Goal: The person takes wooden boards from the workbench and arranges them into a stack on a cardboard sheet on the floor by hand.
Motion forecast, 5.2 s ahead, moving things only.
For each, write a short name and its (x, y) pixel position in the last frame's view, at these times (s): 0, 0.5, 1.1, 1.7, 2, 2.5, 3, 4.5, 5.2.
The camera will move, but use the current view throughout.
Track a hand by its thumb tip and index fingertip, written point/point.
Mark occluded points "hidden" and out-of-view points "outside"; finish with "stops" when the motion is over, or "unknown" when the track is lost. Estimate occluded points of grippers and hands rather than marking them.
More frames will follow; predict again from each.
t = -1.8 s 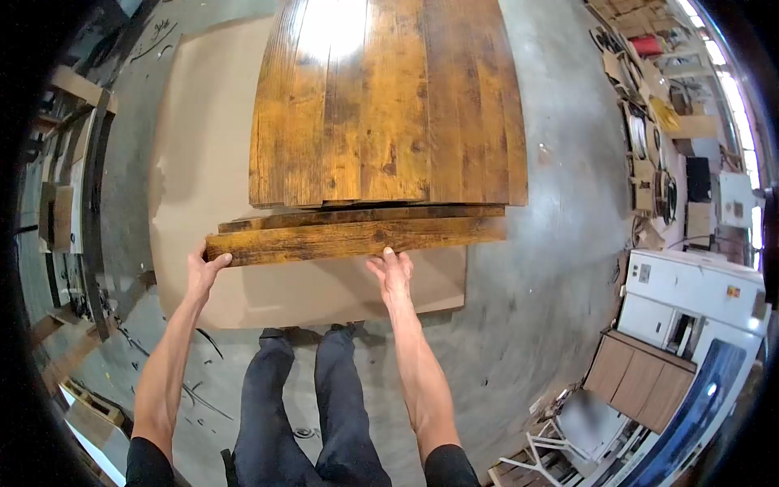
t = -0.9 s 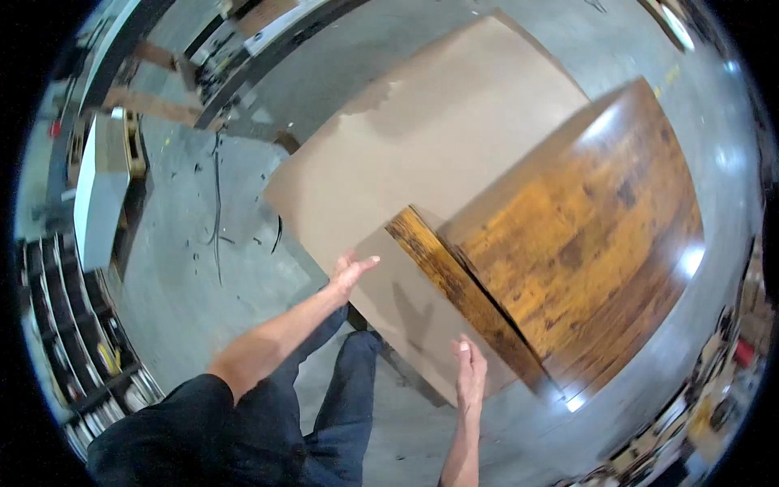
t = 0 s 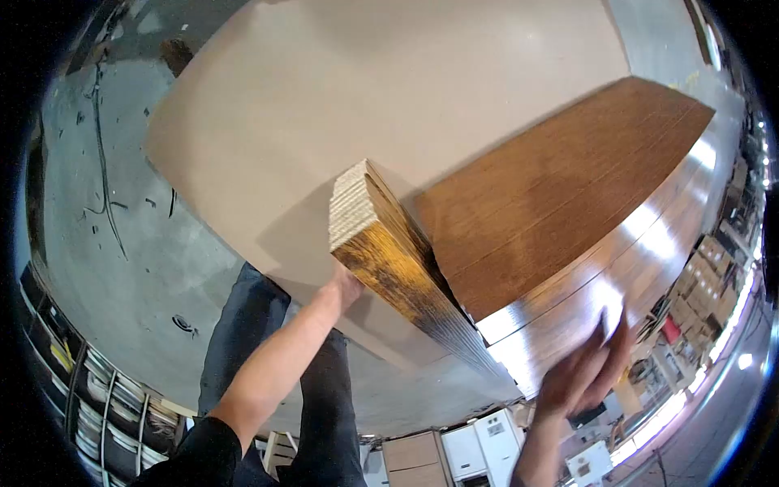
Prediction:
wooden board bundle: (420, 298) (367, 293) (385, 287) (438, 301) (438, 301) (452, 277) (463, 280) (472, 296) (463, 273)
left hand: (367, 233)/(379, 233) (360, 222)/(370, 222) (387, 210)/(395, 210) (318, 252)/(332, 248) (336, 214)/(352, 197) (331, 202)/(357, 192) (328, 201)/(343, 194) (382, 259)/(333, 217) (203, 472)/(207, 470)
right hand: (589, 351)/(607, 314) (464, 353)/(462, 345) (474, 352)/(469, 344) (465, 434)/(444, 394) (413, 86)/(412, 106) (357, 144)/(343, 167) (349, 144)/(338, 168) (349, 189)/(392, 158) (384, 481)/(389, 478)

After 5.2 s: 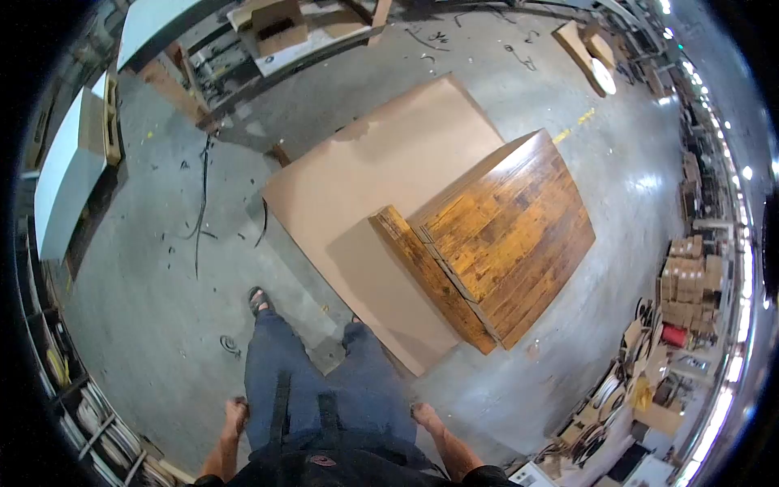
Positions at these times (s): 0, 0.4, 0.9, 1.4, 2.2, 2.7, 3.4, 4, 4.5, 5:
left hand: (242, 399)/(246, 398) (175, 359)/(177, 358) (120, 143)/(126, 137) outside outside outside outside outside outside outside/(155, 1)
right hand: (406, 406)/(410, 411) (327, 355)/(323, 363) (265, 296)/(265, 302) (275, 93)/(281, 102) outside outside outside outside outside outside

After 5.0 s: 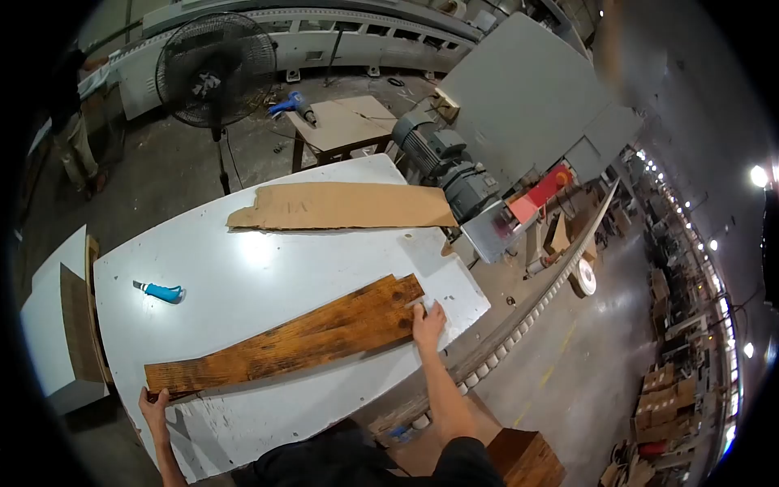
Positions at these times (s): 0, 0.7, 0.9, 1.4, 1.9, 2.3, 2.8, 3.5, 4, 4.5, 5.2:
long brown wooden board: (292, 347) (271, 364) (268, 364) (275, 371) (275, 371) (275, 371) (275, 371) (333, 342) (329, 325) (271, 389) (266, 399)
long brown wooden board: hidden (494, 236) (494, 236) (494, 236) (420, 280) (403, 311) (364, 310) (333, 254) (319, 254) (319, 254) (325, 267)
left hand: (162, 388)/(149, 384) (161, 400)/(155, 400) (164, 409)/(155, 402) (146, 416)/(129, 405) (334, 339)/(334, 328) (330, 394)/(330, 368) (259, 396)/(256, 381) (205, 286)/(211, 283) (225, 374)/(221, 343) (214, 432)/(205, 398) (233, 341)/(224, 308)
right hand: (417, 306)/(439, 301) (384, 286)/(392, 276) (383, 279)/(388, 277) (450, 269)/(442, 266) (374, 317)/(376, 308) (419, 312)/(395, 302) (388, 307)/(378, 296) (392, 284)/(414, 275) (383, 288)/(389, 282) (369, 343)/(378, 337) (361, 351)/(386, 341)

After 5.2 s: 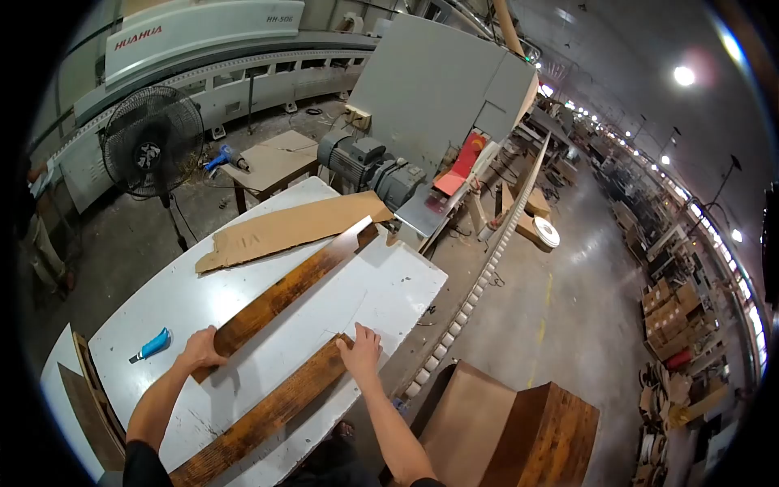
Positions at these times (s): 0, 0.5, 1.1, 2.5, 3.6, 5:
long brown wooden board: (270, 414) (273, 414) (273, 414) (273, 414) (273, 414) (241, 445)
long brown wooden board: (290, 289) (332, 336) (497, 354) (514, 357) (279, 336) (259, 356)
long brown wooden board: hidden (429, 214) (429, 214) (403, 263) hidden (246, 329)
left hand: (226, 368)/(211, 341) (227, 472)/(220, 456) (366, 465)/(360, 450) (364, 319)/(362, 317) (151, 407)/(151, 400) outside
right hand: (336, 341)/(356, 328) (326, 362)/(298, 362) (517, 389)/(535, 370) (540, 338)/(544, 326) (283, 331)/(308, 328) (341, 342)/(336, 337)

